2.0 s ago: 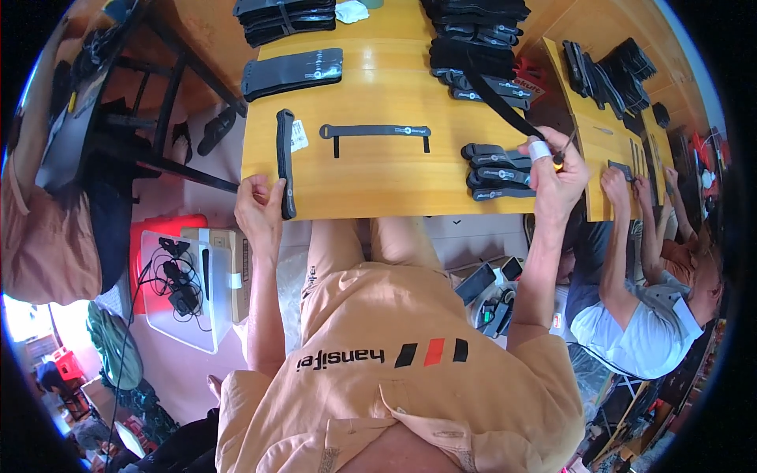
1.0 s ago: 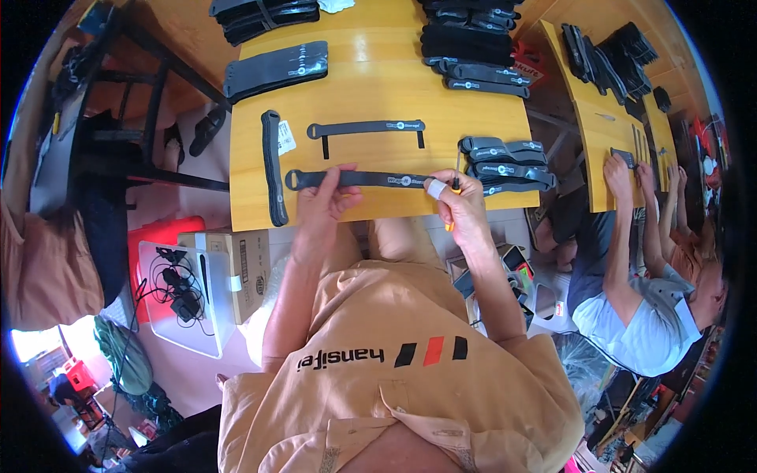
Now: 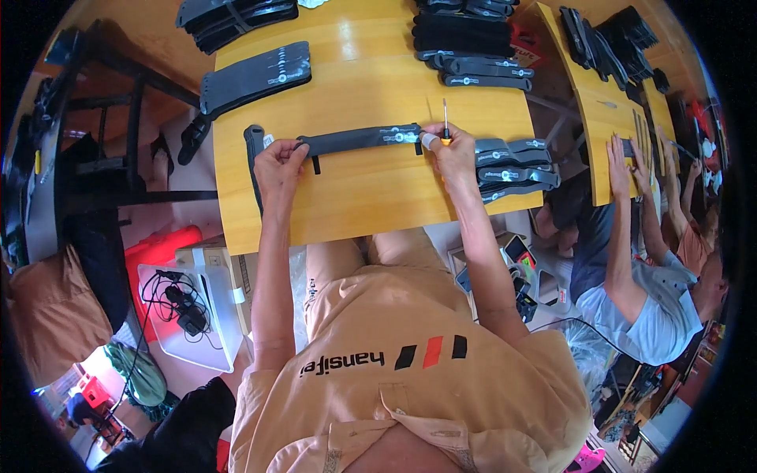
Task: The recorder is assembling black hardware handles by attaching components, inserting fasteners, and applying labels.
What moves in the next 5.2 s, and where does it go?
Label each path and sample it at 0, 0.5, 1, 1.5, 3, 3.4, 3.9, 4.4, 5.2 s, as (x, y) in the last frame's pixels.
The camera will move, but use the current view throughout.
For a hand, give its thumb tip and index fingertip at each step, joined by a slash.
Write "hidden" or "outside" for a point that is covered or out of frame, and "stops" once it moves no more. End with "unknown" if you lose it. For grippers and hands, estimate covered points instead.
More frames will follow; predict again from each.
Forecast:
left hand: (304, 145)/(302, 145) (302, 146)/(299, 145) (302, 144)/(298, 145) (302, 143)/(296, 145) (301, 143)/(296, 146) (302, 142)/(296, 145) (302, 143)/(295, 145) (300, 143)/(291, 142) (386, 173)/(373, 130)

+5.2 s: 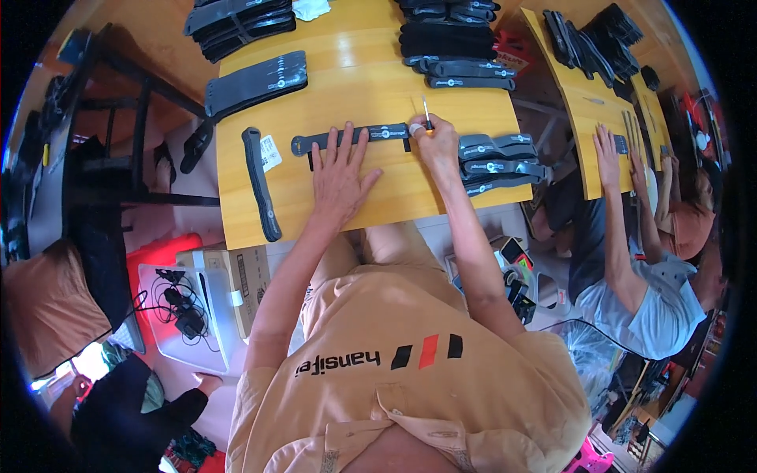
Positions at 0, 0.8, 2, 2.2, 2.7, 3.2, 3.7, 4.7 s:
bundle of black straps: (259, 184) (259, 184) (285, 195) (295, 189) (262, 203) (245, 211) (247, 226) (288, 275)
small yellow-handled screwdriver: (428, 122) (402, 150) (358, 227) (372, 216) (373, 248) (367, 252) (365, 251) (367, 262)
left hand: (377, 172)/(363, 132) (369, 169)/(359, 132) (303, 207)/(302, 203) (309, 208)/(321, 202) (285, 212)/(292, 205) (296, 221)/(287, 209) (319, 229)/(303, 205) (337, 239)/(312, 224)
right hand: (417, 129)/(416, 125) (402, 157)/(402, 134) (336, 230)/(335, 214) (349, 217)/(346, 210) (372, 250)/(346, 212) (370, 256)/(348, 210) (368, 258)/(352, 204) (361, 262)/(349, 207)

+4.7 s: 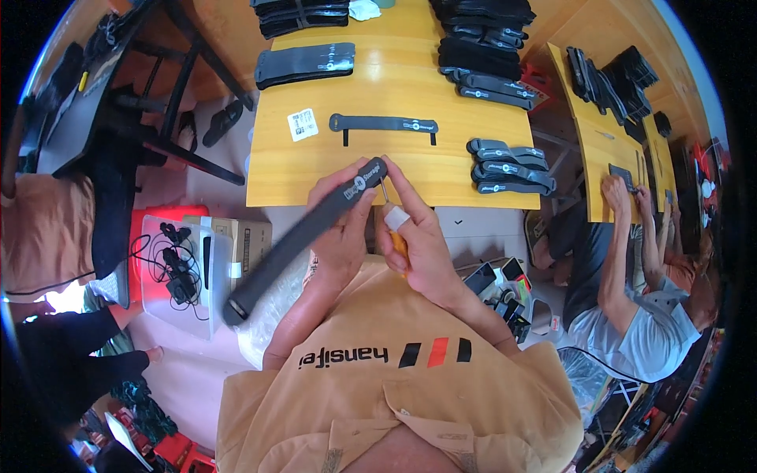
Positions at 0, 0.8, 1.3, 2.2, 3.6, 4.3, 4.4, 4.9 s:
bundle of black straps: (307, 231) (375, 254) (290, 194) (277, 168) (276, 131) (309, 118) (316, 118) (325, 141)
small yellow-handled screwdriver: (392, 219) (386, 215) (405, 217) (391, 187) (381, 187) (395, 188) (398, 187) (413, 197)
left hand: (369, 190)/(351, 170) (380, 188)/(371, 167) (361, 176)/(347, 156) (349, 160)/(338, 142) (358, 164)/(346, 140) (369, 175)/(361, 152) (370, 176)/(364, 153) (359, 190)/(363, 175)
right hand: (388, 216)/(383, 168) (383, 193)/(377, 157) (393, 192)/(377, 161) (384, 178)/(370, 148) (383, 186)/(370, 152) (399, 189)/(375, 168) (401, 191)/(376, 171) (389, 203)/(384, 196)

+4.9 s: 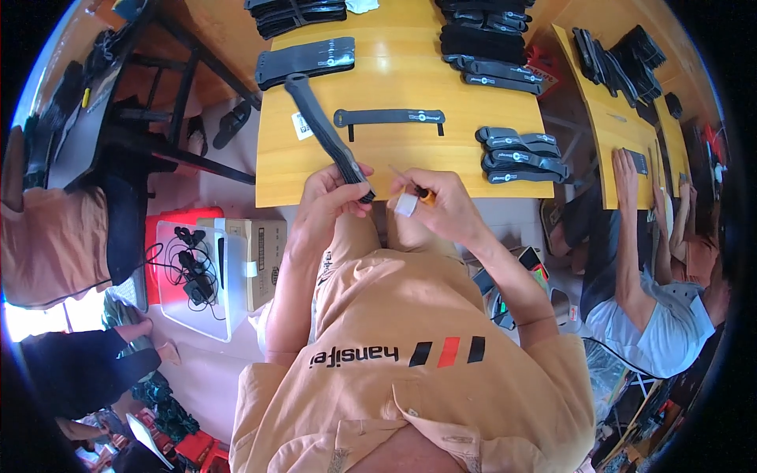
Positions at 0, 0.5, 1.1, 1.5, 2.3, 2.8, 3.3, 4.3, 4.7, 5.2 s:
bundle of black straps: (329, 138) (365, 156) (397, 165) (393, 157) (423, 203) (291, 178) (307, 139) stops
black strap with white logo: hidden hidden hidden hidden (449, 169) (621, 84) (539, 67) (359, 172) (390, 157) (390, 129)
small yellow-handled screwdriver: (420, 192) (396, 210) (433, 225) (413, 206) (492, 189) (650, 107) (574, 112) (453, 183) (473, 165) (467, 131)
left hand: (364, 186)/(368, 171) (382, 215)/(391, 194) (390, 225)/(411, 198) (396, 193)/(408, 184) (382, 246)/(401, 243) (283, 225)/(300, 223) (300, 172)/(290, 173) (362, 160)/(375, 156) (331, 152)/(342, 147) (334, 128)/(332, 129)
right hand: (395, 199)/(390, 191) (394, 222)/(390, 223) (415, 211)/(423, 226) (401, 211)/(394, 223) (504, 146)/(493, 164) (659, 90)/(647, 97) (555, 99)/(552, 93) (431, 179)/(426, 170) (453, 158)/(451, 157) (447, 129)/(446, 127)

